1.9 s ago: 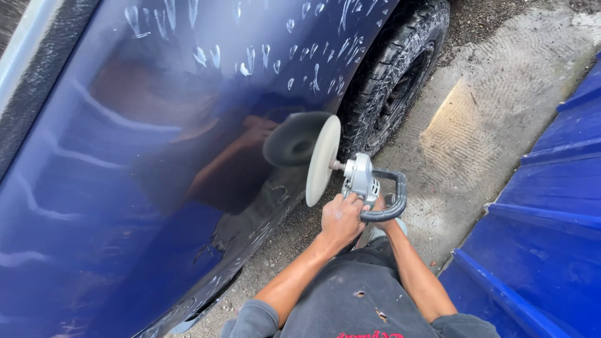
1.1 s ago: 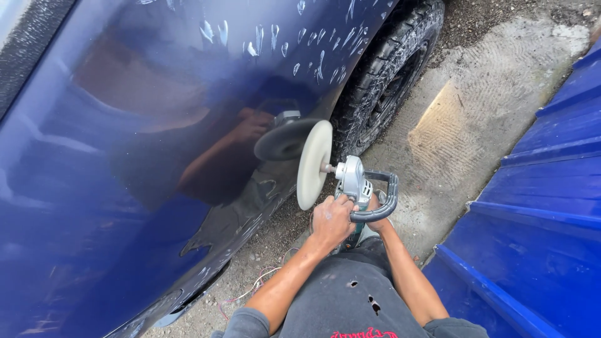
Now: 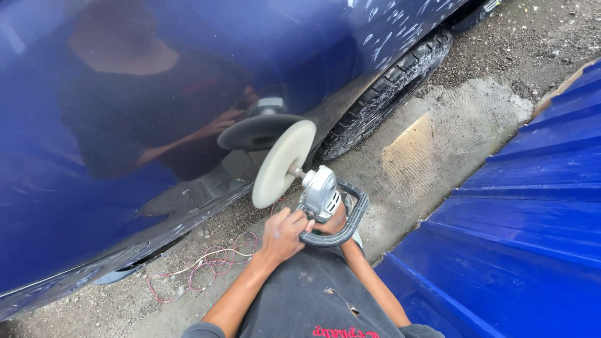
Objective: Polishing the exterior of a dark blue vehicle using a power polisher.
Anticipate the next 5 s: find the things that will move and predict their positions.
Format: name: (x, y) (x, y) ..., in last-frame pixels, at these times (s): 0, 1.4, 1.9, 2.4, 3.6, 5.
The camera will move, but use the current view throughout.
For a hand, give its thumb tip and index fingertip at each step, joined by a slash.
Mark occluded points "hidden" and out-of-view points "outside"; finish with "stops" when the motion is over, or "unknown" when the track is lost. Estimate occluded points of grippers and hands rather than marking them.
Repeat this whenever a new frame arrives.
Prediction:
power polisher with white pad: (318, 190) (332, 171) (360, 161) (285, 201) (360, 150) (304, 181)
left hand: (313, 224)/(303, 228) (314, 207)/(306, 213) (344, 202)/(343, 193) (271, 236)/(264, 241) (344, 189)/(341, 184) (287, 214)/(283, 212)
right hand: (306, 223)/(319, 193) (320, 204)/(344, 171) (348, 187)/(350, 176) (278, 228)/(299, 192) (347, 176)/(348, 166) (291, 214)/(315, 183)

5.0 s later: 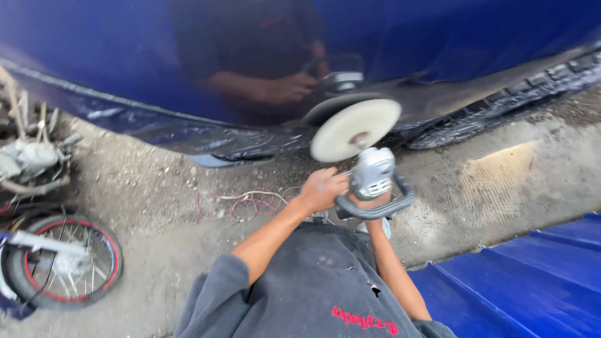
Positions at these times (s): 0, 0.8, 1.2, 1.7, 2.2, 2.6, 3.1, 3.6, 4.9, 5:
power polisher with white pad: (372, 169) (291, 184) (294, 182) (255, 181) (260, 180) (321, 174) (393, 165) (377, 160) (403, 171) (411, 171)
left hand: (344, 194)/(342, 191) (277, 210)/(268, 214) (272, 212)/(268, 210) (238, 206)/(229, 211) (246, 208)/(239, 210) (298, 197)/(290, 197) (360, 187)/(362, 180) (354, 179)/(344, 180) (376, 192)/(376, 187) (386, 192)/(387, 186)
right hand: (344, 195)/(380, 175) (286, 203)/(303, 175) (286, 204)/(304, 181) (249, 203)/(263, 170) (262, 197)/(285, 167) (300, 197)/(329, 173) (364, 181)/(389, 165) (356, 183)/(393, 164) (373, 189)/(402, 175) (380, 188)/(397, 176)

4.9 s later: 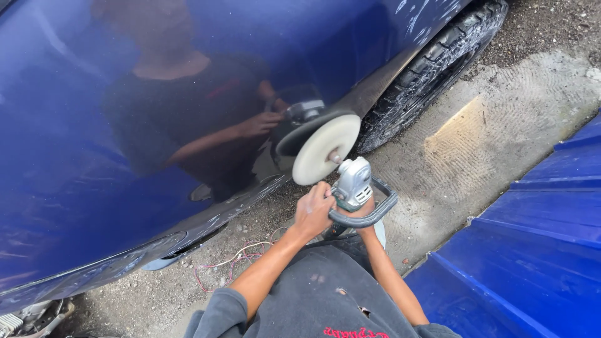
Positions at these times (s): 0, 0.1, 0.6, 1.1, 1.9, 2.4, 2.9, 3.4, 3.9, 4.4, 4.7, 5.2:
power polisher with white pad: (353, 179) (361, 176) (377, 156) (334, 175) (302, 161) (220, 227) (228, 206) (307, 149) (328, 135) (263, 193) (262, 200) (352, 153)
left hand: (334, 210)/(330, 206) (343, 206)/(341, 200) (358, 190)/(354, 183) (321, 208)/(318, 200) (317, 218)/(280, 187) (261, 241)/(253, 221) (273, 229)/(264, 213) (328, 191)/(321, 171) (345, 190)/(328, 173) (290, 219)/(281, 203) (293, 218)/(281, 204) (371, 184)/(349, 164)
right hand: (335, 205)/(357, 181) (342, 201)/(356, 182) (361, 183)/(376, 162) (320, 199)/(332, 176) (293, 195)/(323, 156) (239, 245)/(241, 211) (252, 243)/(250, 199) (311, 214)/(328, 164) (327, 202)/(343, 173) (282, 231)/(289, 185) (278, 226)/(294, 189) (354, 172)/(374, 157)

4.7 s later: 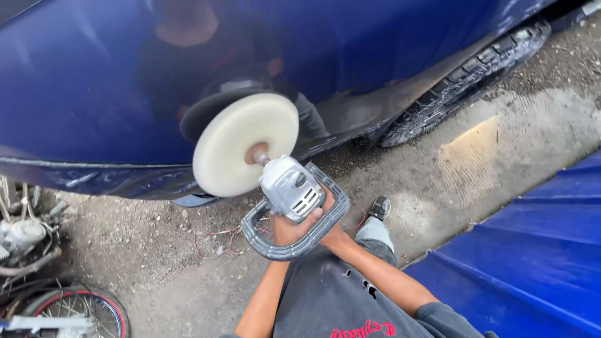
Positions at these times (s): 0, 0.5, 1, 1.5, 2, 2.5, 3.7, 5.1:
power polisher with white pad: (288, 187) (382, 157) (396, 161) (359, 178) (362, 176) (347, 174) (359, 170) (384, 164)
left hand: (320, 210)/(308, 194) (401, 189)/(380, 166) (398, 204)/(395, 193) (359, 229)/(362, 218) (356, 217)/(354, 211) (341, 217)/(339, 210) (356, 210)/(352, 205) (416, 206)/(387, 195)
right hand: (298, 216)/(320, 182) (378, 176)/(399, 165) (380, 188)/(406, 165) (339, 205)/(367, 181) (348, 196)/(366, 186) (334, 191)/(347, 182) (348, 187)/(357, 181) (393, 200)/(373, 182)

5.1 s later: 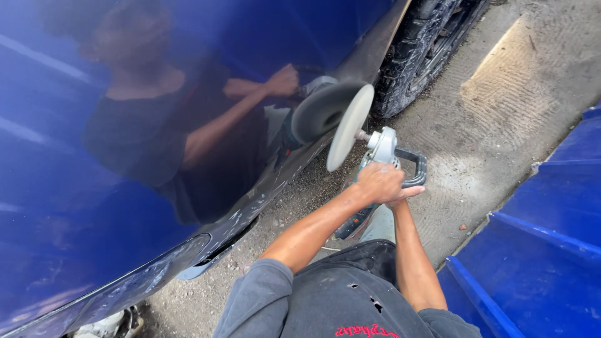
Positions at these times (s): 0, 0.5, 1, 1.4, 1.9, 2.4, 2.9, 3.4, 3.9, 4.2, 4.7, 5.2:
power polisher with white pad: (381, 148) (349, 181) (366, 166) (387, 145) (343, 188) (375, 151) (339, 177) (305, 206) (320, 198) (323, 182) (296, 205) (316, 184)
left hand: (422, 192)/(391, 185) (386, 232)/(353, 225) (394, 215)/(363, 205) (416, 199)/(385, 187) (373, 248)/(347, 235) (400, 206)/(369, 193) (364, 239)/(334, 224) (334, 272)/(309, 256) (336, 262)/(331, 238) (343, 237)/(318, 227) (315, 271)/(292, 259) (331, 238)/(307, 230)
right hand: (410, 177)/(383, 165) (360, 193)/(360, 182) (368, 183)/(375, 171) (394, 160)/(394, 151) (347, 202)/(355, 188) (374, 174)/(384, 159) (355, 185)/(355, 170) (300, 230)/(323, 189) (314, 212)/(335, 185) (318, 210)/(335, 187) (290, 229)/(314, 195) (311, 201)/(326, 177)

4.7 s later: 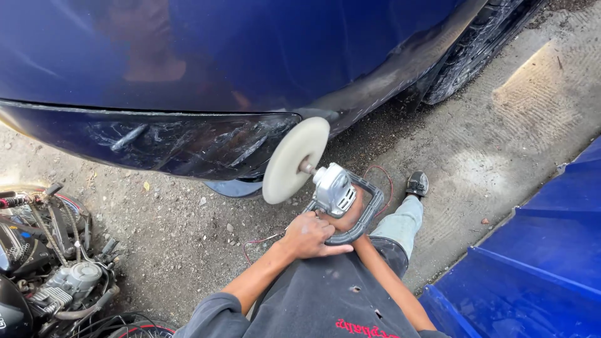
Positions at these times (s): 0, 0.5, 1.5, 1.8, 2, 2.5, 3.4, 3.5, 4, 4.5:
power polisher with white pad: (332, 187) (353, 170) (319, 183) (313, 178) (314, 181) (364, 155) (326, 182) (336, 177) (356, 172) (351, 173)
left hand: (348, 251)/(324, 237) (367, 223)/(339, 213) (333, 251)/(305, 238) (329, 251)/(301, 238) (331, 251)/(303, 239) (376, 209)/(346, 198) (339, 250)/(313, 235) (352, 239)/(330, 223) (384, 215)/(356, 205) (373, 233)/(345, 218)
right hand: (319, 212)/(348, 181) (343, 187)/(360, 166) (306, 207)/(336, 177) (298, 205)/(331, 170) (300, 206)/(331, 172) (354, 175)/(373, 158) (309, 208)/(342, 175) (322, 201)/(350, 173) (361, 184)/(359, 175) (342, 193)/(361, 173)

